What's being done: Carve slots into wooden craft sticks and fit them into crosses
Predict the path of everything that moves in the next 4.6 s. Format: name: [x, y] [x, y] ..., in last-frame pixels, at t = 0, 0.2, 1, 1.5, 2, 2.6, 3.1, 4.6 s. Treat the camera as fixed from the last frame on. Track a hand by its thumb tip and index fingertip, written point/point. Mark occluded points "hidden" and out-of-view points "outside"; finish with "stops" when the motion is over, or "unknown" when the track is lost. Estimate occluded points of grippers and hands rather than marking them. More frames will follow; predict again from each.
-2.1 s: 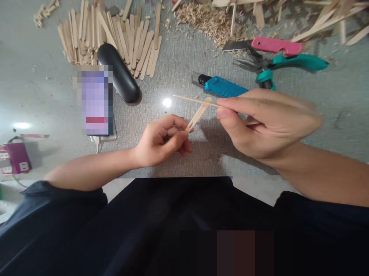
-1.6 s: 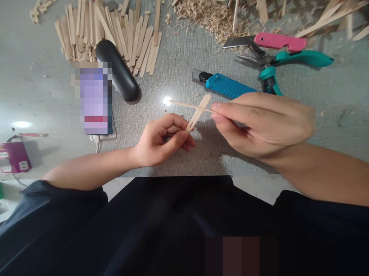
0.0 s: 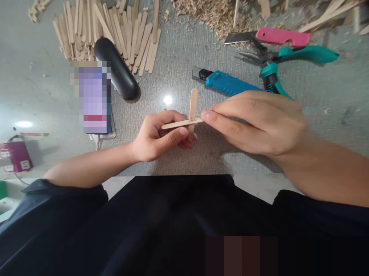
slotted wooden craft stick: [193, 116] [192, 115] [192, 113] [188, 111] [180, 104] [169, 96] [171, 97] [163, 97]
slotted wooden craft stick: [185, 123] [185, 122] [187, 120] [184, 118] [180, 110] [170, 103] [171, 103] [164, 101]
blue utility knife: [233, 85] [233, 85] [233, 85] [233, 85] [233, 85] [208, 112] [189, 134] [187, 139]
left hand: [198, 137]/[188, 136] [193, 119]/[188, 133] [194, 119]/[189, 130] [195, 122]/[186, 131] [180, 109]/[177, 121] [170, 106]/[169, 114] [167, 112]/[171, 115] [160, 104]/[164, 113]
right hand: [206, 115]/[207, 123] [206, 118]/[205, 126] [203, 114]/[203, 120] [202, 124]/[196, 115] [217, 87]/[226, 69] unknown

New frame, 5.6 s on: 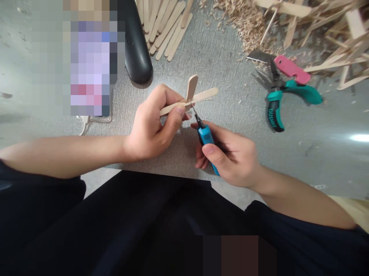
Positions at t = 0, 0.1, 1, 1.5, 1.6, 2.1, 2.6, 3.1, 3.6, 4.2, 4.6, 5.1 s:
slotted wooden craft stick: [190, 96] [190, 97] [190, 98] [190, 98] [190, 99] [186, 89] [190, 99] [191, 100] [192, 102] [194, 100] [208, 119] [211, 130]
slotted wooden craft stick: [189, 101] [189, 102] [189, 104] [188, 104] [189, 105] [185, 98] [189, 104] [189, 104] [190, 105] [191, 108] [200, 125] [199, 134]
blue utility knife: [208, 142] [209, 143] [210, 141] [210, 142] [211, 142] [210, 140] [207, 144] [206, 144] [206, 145] [219, 138] [261, 119] [247, 121]
left hand: [188, 107]/[180, 115] [188, 110]/[181, 115] [185, 109]/[180, 115] [186, 112]/[181, 117] [186, 115]/[181, 117] [184, 103]/[177, 110] [187, 113]/[183, 118] [186, 116]/[185, 117] [187, 116]/[184, 114] [190, 111]/[183, 115] [199, 130]/[192, 133] [196, 140]/[198, 135]
right hand: [197, 148]/[185, 128] [199, 146]/[184, 128] [203, 141]/[182, 132] [202, 144]/[182, 133] [202, 144]/[182, 134] [201, 142]/[186, 127] [195, 149]/[184, 132] [194, 152]/[187, 132] [193, 152]/[182, 133] [208, 142]/[201, 130] [209, 128]/[217, 121] [213, 125]/[216, 134]

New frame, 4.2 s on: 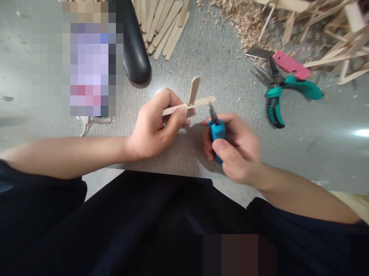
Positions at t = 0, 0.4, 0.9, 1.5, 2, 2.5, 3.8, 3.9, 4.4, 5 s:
slotted wooden craft stick: [192, 98] [207, 117] [212, 128] [228, 106] [233, 101] stops
slotted wooden craft stick: [189, 106] [199, 122] [198, 132] [190, 108] [186, 102] [185, 102] [187, 105] [187, 106] [188, 107] [190, 118]
blue utility knife: [219, 136] [261, 115] [248, 118] [259, 85] [229, 121] [219, 122] [218, 123] [218, 123] [216, 124] [213, 128]
left hand: [188, 109]/[182, 114] [198, 128]/[191, 131] [196, 138]/[198, 133] [198, 108]/[175, 109] [191, 105]/[181, 105] [194, 105]/[182, 115] [194, 114]/[184, 120] [193, 114]/[184, 120] [201, 108]/[182, 119] [210, 123]/[181, 129]
right hand: [207, 140]/[200, 128] [208, 125]/[216, 119] [212, 122]/[215, 131] [235, 95]/[241, 99] [207, 128]/[207, 118] [202, 128]/[200, 99] [199, 127]/[203, 101] [200, 127]/[202, 101] [201, 127]/[197, 102] [202, 128]/[194, 112]

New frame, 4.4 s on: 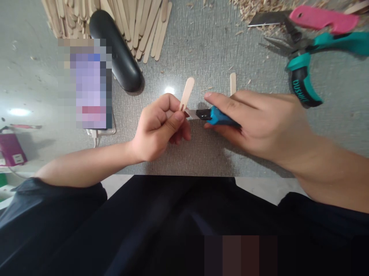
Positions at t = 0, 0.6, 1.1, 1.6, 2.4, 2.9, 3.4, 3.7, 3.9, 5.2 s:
slotted wooden craft stick: [183, 107] [186, 119] [186, 124] [183, 112] [185, 113] [186, 119] [185, 122] [183, 115] [182, 113] [185, 116]
blue utility knife: [223, 117] [220, 122] [217, 127] [227, 116] [226, 117] [223, 126] [220, 129] [232, 123] [229, 120] [228, 120]
left hand: [194, 107]/[180, 120] [205, 124]/[181, 131] [206, 129]/[180, 134] [202, 114]/[182, 122] [206, 114]/[184, 125] [206, 119]/[185, 132] [203, 124]/[185, 135] [199, 117]/[186, 128] [195, 115]/[185, 124] [199, 114]/[184, 129]
right hand: [205, 123]/[198, 97] [207, 124]/[197, 108] [208, 126]/[194, 109] [209, 126]/[204, 106] [209, 123]/[203, 104] [207, 135]/[204, 118] [206, 137]/[204, 120] [213, 130]/[212, 119] [211, 128]/[212, 116] [210, 127]/[205, 107]

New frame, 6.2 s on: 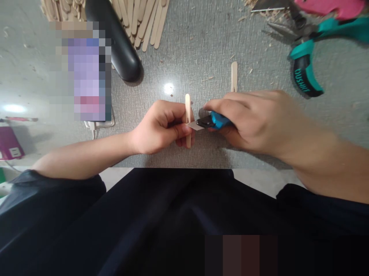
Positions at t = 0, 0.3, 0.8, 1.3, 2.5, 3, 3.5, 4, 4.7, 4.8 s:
slotted wooden craft stick: [188, 120] [189, 117] [190, 116] [189, 108] [188, 112] [187, 110] [187, 106] [187, 108] [188, 115] [188, 116]
blue utility knife: [221, 120] [226, 115] [239, 102] [231, 111] [226, 114] [225, 113] [232, 110] [233, 111] [227, 119] [226, 121]
left hand: [209, 138]/[186, 138] [214, 128]/[188, 135] [214, 127]/[189, 133] [215, 115]/[188, 127] [207, 125]/[186, 132] [202, 120]/[183, 126] [208, 113]/[186, 124] [212, 111]/[185, 126] [210, 126]/[184, 133] [210, 124]/[182, 135]
right hand: [212, 120]/[199, 109] [209, 134]/[207, 101] [218, 124]/[216, 91] [218, 129]/[210, 100] [205, 135]/[207, 101] [210, 139]/[206, 98] [216, 127]/[209, 101] [218, 128]/[210, 102] [218, 129]/[204, 117] [217, 131]/[205, 120]

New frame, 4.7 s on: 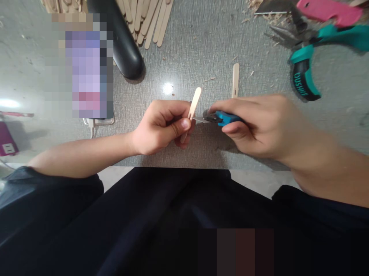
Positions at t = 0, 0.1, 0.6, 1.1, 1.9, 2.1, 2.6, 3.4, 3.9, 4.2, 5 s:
slotted wooden craft stick: [191, 115] [190, 116] [195, 120] [192, 107] [190, 104] [191, 105] [191, 106] [191, 114] [189, 117] [190, 109] [189, 106]
blue utility knife: [228, 120] [227, 121] [225, 125] [234, 112] [233, 110] [233, 111] [234, 112] [229, 118] [223, 121] [227, 114] [232, 111]
left hand: [213, 126]/[185, 133] [213, 124]/[183, 134] [211, 132]/[184, 141] [208, 115]/[184, 128] [199, 111]/[188, 126] [195, 113]/[189, 125] [200, 113]/[186, 127] [201, 120]/[184, 133] [198, 123]/[184, 137] [204, 118]/[184, 128] [206, 113]/[187, 127]
right hand: [220, 130]/[205, 117] [219, 131]/[206, 121] [213, 134]/[209, 128] [223, 125]/[225, 119] [218, 123]/[217, 111] [218, 125]/[218, 111] [219, 125]/[219, 112] [216, 131]/[213, 118] [211, 134]/[208, 119] [205, 131]/[210, 111] [215, 130]/[214, 108]

